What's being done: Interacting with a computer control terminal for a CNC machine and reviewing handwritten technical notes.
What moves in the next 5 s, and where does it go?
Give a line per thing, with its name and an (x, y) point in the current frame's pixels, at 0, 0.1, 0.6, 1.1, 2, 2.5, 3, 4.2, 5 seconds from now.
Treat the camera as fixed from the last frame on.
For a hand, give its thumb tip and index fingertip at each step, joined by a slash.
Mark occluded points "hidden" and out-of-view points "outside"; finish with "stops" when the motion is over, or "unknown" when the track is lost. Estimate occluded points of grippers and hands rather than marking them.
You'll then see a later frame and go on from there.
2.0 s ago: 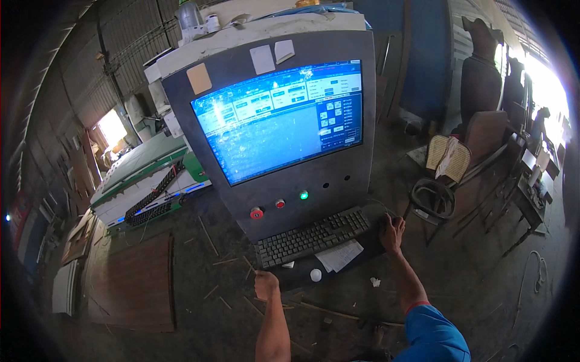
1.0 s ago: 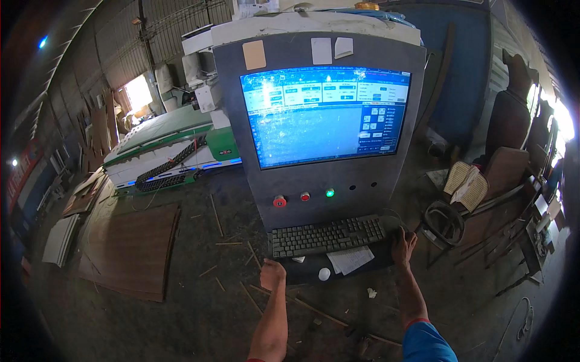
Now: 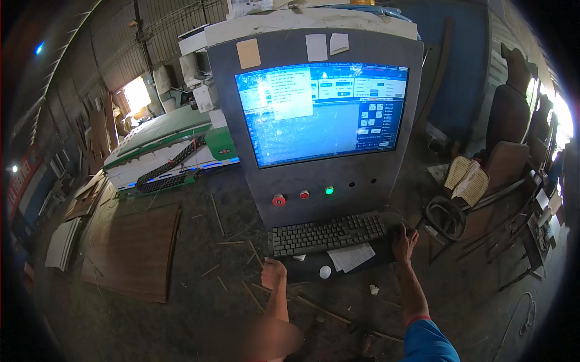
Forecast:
right hand: (398, 234)/(403, 223) (399, 234)/(403, 223) (398, 235)/(404, 224) (369, 227)/(367, 214) (375, 226)/(378, 213) (399, 235)/(408, 223) stops

